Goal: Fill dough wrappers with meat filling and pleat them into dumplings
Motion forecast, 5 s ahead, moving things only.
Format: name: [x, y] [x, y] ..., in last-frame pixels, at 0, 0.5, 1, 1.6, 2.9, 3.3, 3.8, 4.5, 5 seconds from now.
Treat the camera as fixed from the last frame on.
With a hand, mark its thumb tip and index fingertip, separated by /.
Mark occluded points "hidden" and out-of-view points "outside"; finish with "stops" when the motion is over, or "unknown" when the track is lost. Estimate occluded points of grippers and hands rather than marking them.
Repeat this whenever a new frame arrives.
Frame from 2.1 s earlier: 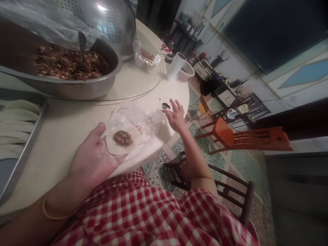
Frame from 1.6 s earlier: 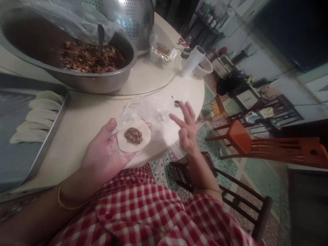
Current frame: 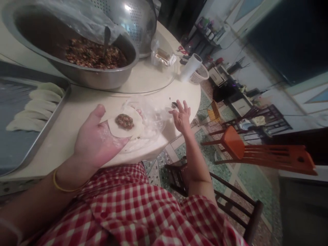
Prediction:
left hand: [107, 105]/[128, 102] [105, 104]/[131, 104] [102, 103]/[131, 103] [104, 104]/[129, 103] [96, 107]/[129, 103] [92, 105]/[127, 103] [103, 103]/[133, 103] [99, 106]/[132, 106] [93, 105]/[128, 103]
right hand: [173, 110]/[168, 112] [137, 148]/[136, 127] [133, 159]/[131, 136] [173, 109]/[169, 110] [105, 159]/[105, 130] [159, 134]/[153, 117] [170, 109]/[166, 111] [116, 160]/[112, 135] [125, 156]/[122, 136]

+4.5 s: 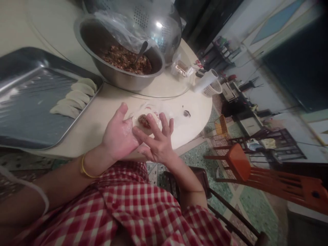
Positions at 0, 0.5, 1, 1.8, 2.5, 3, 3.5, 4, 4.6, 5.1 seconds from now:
dumpling wrapper with meat filling: [145, 121] [142, 121] [142, 122] [149, 134] [145, 126] [147, 129] [147, 130] [148, 133] [144, 133] [146, 137]
left hand: [129, 104]/[157, 108] [124, 102]/[152, 105] [124, 103]/[151, 106] [138, 112]/[160, 117] [130, 104]/[151, 110] [134, 106]/[155, 115] [137, 107]/[156, 116] [144, 117]/[159, 119] [145, 123]/[159, 122] [148, 124]/[162, 124]
right hand: [132, 154]/[132, 131] [140, 152]/[140, 133] [165, 131]/[149, 129] [160, 130]/[153, 119] [158, 138]/[159, 133] [155, 140]/[158, 138] [156, 140]/[154, 140] [150, 146]/[147, 151] [149, 147]/[148, 146] [156, 151]/[154, 149]

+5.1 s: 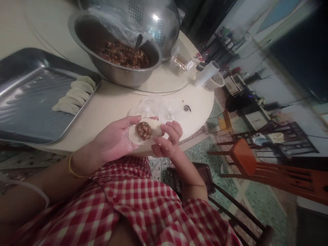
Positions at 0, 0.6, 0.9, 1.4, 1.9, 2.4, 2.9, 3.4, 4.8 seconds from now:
dumpling wrapper with meat filling: [144, 131] [143, 134] [144, 134] [146, 134] [144, 134] [141, 130] [136, 128] [135, 128] [131, 125]
left hand: [144, 118]/[160, 118] [147, 127]/[156, 123] [150, 131]/[157, 129] [149, 128]/[151, 110] [147, 129]/[151, 115] [137, 127]/[138, 126] [132, 127]/[134, 129] [132, 126]/[131, 127] [122, 125]/[123, 127]
right hand: [154, 144]/[152, 142] [143, 143]/[144, 147] [144, 142]/[146, 141] [144, 137]/[147, 119] [139, 136]/[138, 131] [146, 130]/[143, 127] [139, 129]/[135, 125] [137, 129]/[132, 126] [136, 126]/[132, 120]

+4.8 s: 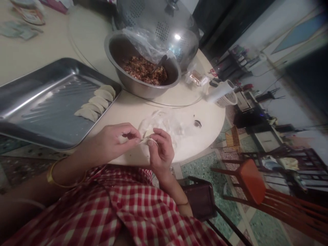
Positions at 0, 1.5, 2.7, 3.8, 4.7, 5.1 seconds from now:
dumpling wrapper with meat filling: [146, 140] [142, 139] [140, 139] [154, 137] [155, 139] [156, 142]
left hand: [138, 139]/[138, 141] [138, 140]/[136, 143] [145, 139]/[149, 124] [151, 135]/[153, 132] [153, 139]/[153, 135] [158, 144]/[158, 144]
right hand: [151, 142]/[149, 137] [146, 140]/[141, 138] [149, 140]/[146, 128] [162, 141]/[159, 137] [162, 141]/[162, 138] [164, 140]/[162, 141]

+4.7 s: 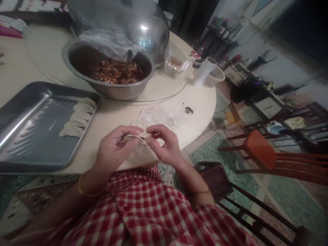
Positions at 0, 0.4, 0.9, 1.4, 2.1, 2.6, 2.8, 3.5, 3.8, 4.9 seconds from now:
dumpling wrapper with meat filling: [139, 137] [141, 140] [141, 138] [140, 137] [147, 140] [147, 138] [148, 139] [148, 139] [147, 138] [146, 137]
left hand: [138, 138]/[137, 134] [144, 141]/[144, 142] [143, 137]/[141, 136] [145, 138]/[146, 133] [149, 141]/[149, 139] [149, 140]/[148, 134] [149, 140]/[150, 138] [150, 140]/[150, 139] [150, 138]/[150, 136] [145, 134]/[147, 133]
right hand: [146, 138]/[145, 135] [149, 136]/[147, 137] [149, 142]/[145, 138] [146, 142]/[142, 138] [159, 138]/[158, 140] [157, 138]/[156, 139] [157, 136]/[157, 139] [156, 138]/[155, 140] [156, 141]/[153, 141] [155, 142]/[155, 139]

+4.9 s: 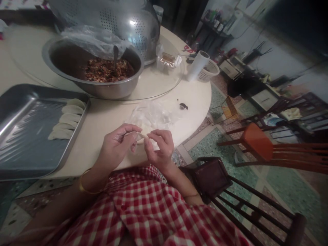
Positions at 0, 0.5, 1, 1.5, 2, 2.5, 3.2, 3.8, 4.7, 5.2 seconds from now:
dumpling wrapper with meat filling: [137, 135] [136, 137] [138, 142] [137, 144] [137, 145] [134, 140] [129, 146] [133, 150] [136, 149] [131, 151]
left hand: [136, 133]/[139, 132] [136, 136]/[137, 131] [136, 135]/[141, 125] [133, 132]/[139, 122] [131, 131]/[137, 120] [135, 139]/[136, 131] [126, 145]/[132, 137] [131, 150]/[136, 147] [143, 160]/[141, 162] [129, 150]/[131, 145]
right hand: [146, 141]/[146, 137] [139, 149]/[148, 129] [143, 144]/[137, 134] [133, 148]/[130, 134] [131, 148]/[127, 134] [142, 135]/[134, 126] [150, 128]/[131, 126] [143, 131]/[128, 129] [145, 131]/[126, 132] [150, 132]/[131, 131]

